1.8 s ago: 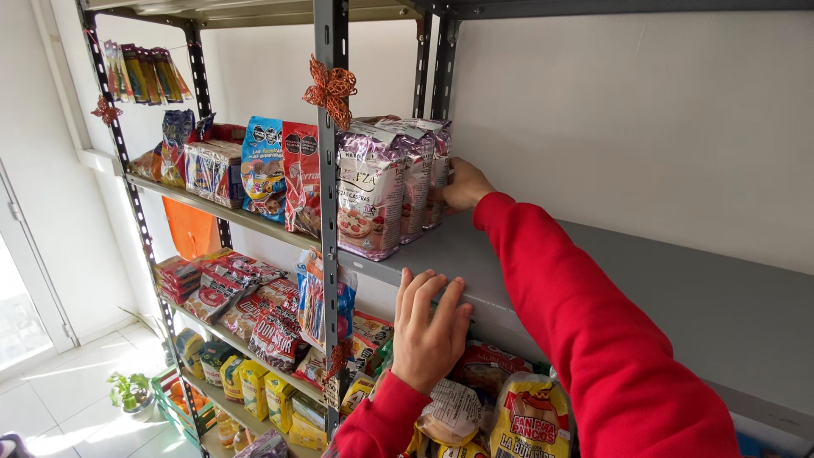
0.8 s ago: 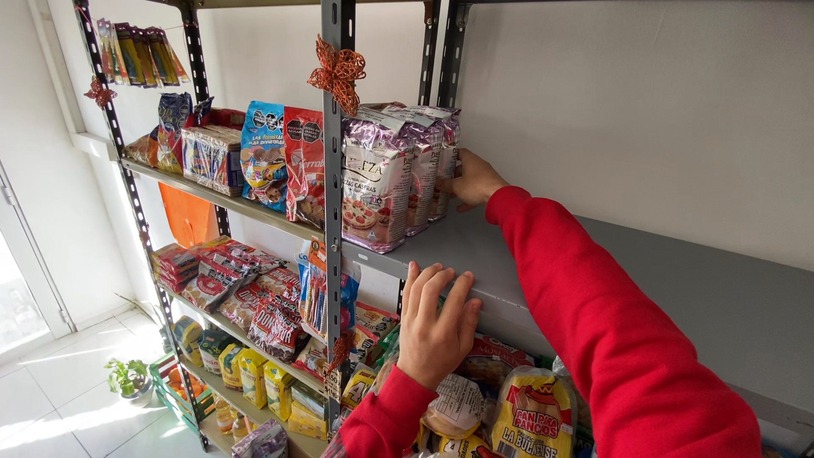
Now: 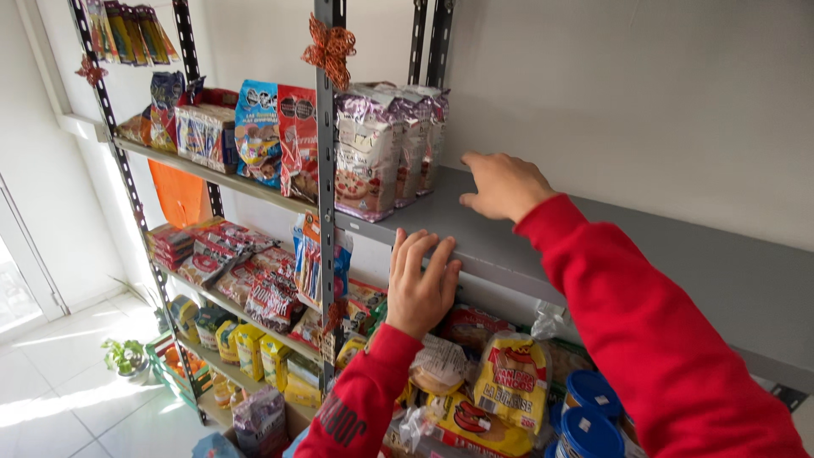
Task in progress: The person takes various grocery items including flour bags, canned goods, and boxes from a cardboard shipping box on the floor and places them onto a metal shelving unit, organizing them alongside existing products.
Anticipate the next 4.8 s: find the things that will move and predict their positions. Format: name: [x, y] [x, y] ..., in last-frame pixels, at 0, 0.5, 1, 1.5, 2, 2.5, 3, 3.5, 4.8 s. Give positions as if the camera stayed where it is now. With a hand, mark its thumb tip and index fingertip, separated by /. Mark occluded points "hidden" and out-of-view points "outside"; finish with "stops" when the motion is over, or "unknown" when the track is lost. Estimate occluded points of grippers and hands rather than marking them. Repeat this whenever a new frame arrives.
purple and white flour bag: [259, 419] [259, 419] [259, 419] [259, 419] [268, 411] [266, 398] [322, 416] [468, 306] [486, 142]
left hand: [457, 260]/[451, 239] [420, 366]/[415, 339] outside [253, 440]/[248, 432] [258, 422]/[253, 403] [265, 399]/[252, 374] [325, 393]/[309, 350] [472, 243]/[455, 207] [457, 269]/[459, 252]
right hand: [467, 198]/[468, 163] outside/[483, 430] outside outside outside outside outside [442, 370]/[478, 291] [483, 170]/[489, 172]

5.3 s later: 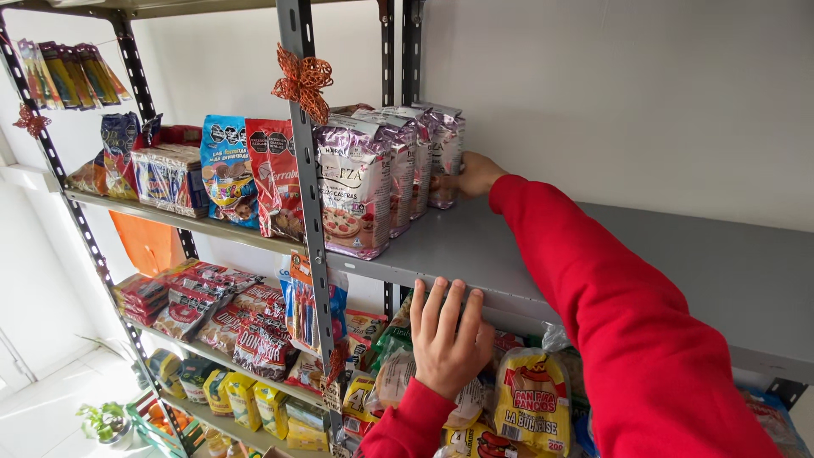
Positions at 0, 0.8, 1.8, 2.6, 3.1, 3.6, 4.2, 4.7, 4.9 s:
left hand: [473, 314]/[476, 294] [469, 319]/[473, 298] [478, 321]/[485, 295] outside outside outside outside outside outside/[430, 439]
right hand: [433, 183]/[437, 177] [423, 176]/[431, 164] [461, 216]/[464, 206] outside outside outside outside outside outside

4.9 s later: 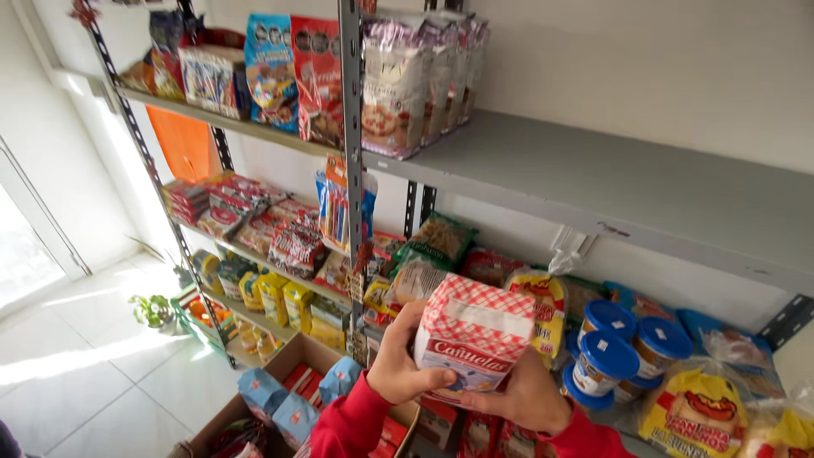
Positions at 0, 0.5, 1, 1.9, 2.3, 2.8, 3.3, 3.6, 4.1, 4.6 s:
red checkered Cañuelas flour bag: [471, 337] [555, 113] [485, 101] [472, 101] stops
left hand: [449, 373]/[443, 307] [473, 238]/[450, 184] [479, 239]/[467, 177] [474, 240]/[465, 179] [476, 368]/[481, 328] outside outside outside outside outside
right hand: [459, 394]/[462, 336] [508, 186]/[533, 166] [471, 143]/[493, 131] [456, 165]/[492, 149] [508, 343]/[500, 318] outside outside outside outside outside

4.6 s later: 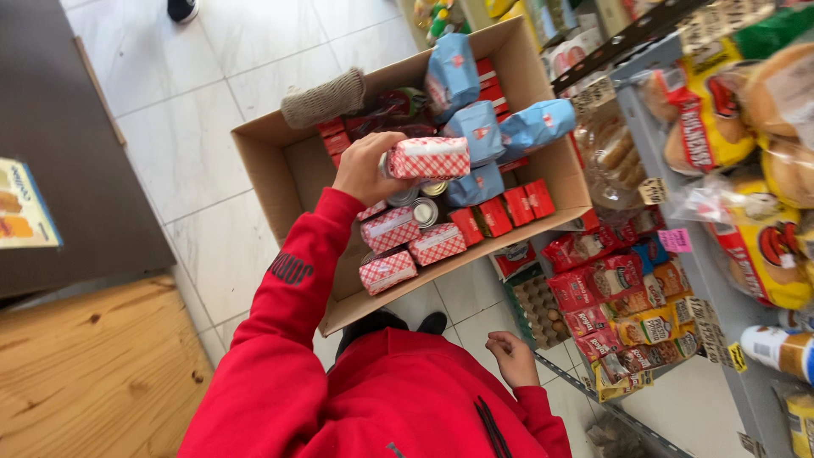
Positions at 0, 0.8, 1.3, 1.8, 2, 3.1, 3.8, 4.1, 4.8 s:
red checkered Cañuelas flour bag: [429, 159] outside hidden hidden hidden hidden hidden hidden hidden
left hand: [416, 180]/[407, 141] outside outside outside outside outside outside outside [521, 261]/[538, 248]
right hand: [489, 341]/[486, 337] [759, 396]/outside unknown

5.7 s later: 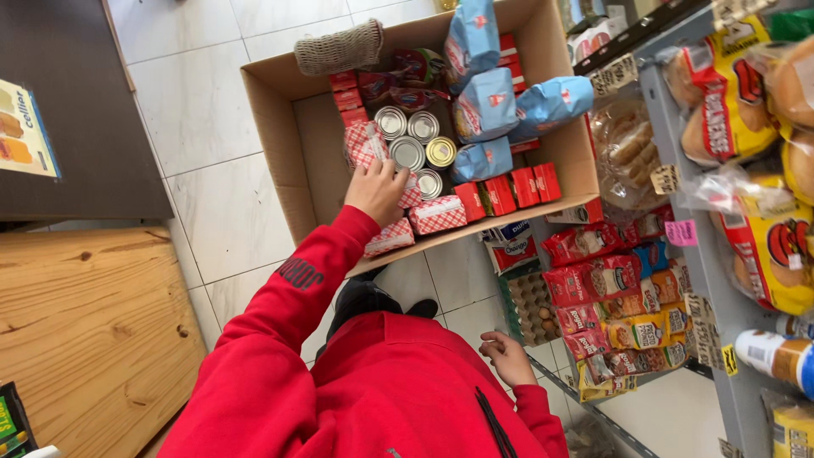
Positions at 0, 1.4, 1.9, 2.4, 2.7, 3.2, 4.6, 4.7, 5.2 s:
red checkered Cañuelas flour bag: [404, 192] [437, 188] [542, 210] outside hidden hidden hidden hidden hidden
left hand: [395, 203]/[402, 172] [448, 155]/[448, 105] [518, 242]/[531, 197] outside outside outside outside outside outside
right hand: [484, 343]/[478, 339] [436, 200]/[446, 183] [521, 226]/[543, 204] outside unknown

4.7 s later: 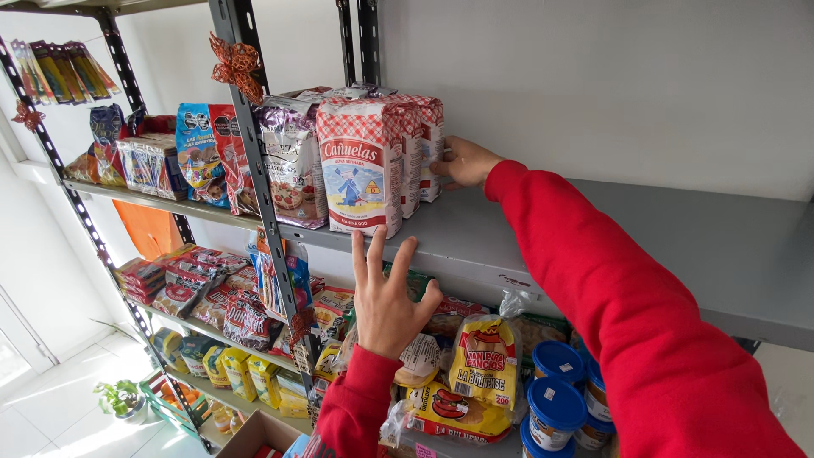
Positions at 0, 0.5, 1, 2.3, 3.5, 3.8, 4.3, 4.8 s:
left hand: [430, 281]/[412, 239] [427, 283]/[413, 241] [423, 282]/[414, 238] outside outside outside outside outside
right hand: [422, 164]/[432, 149] [423, 165]/[435, 148] [470, 183]/[473, 175] outside outside outside outside outside

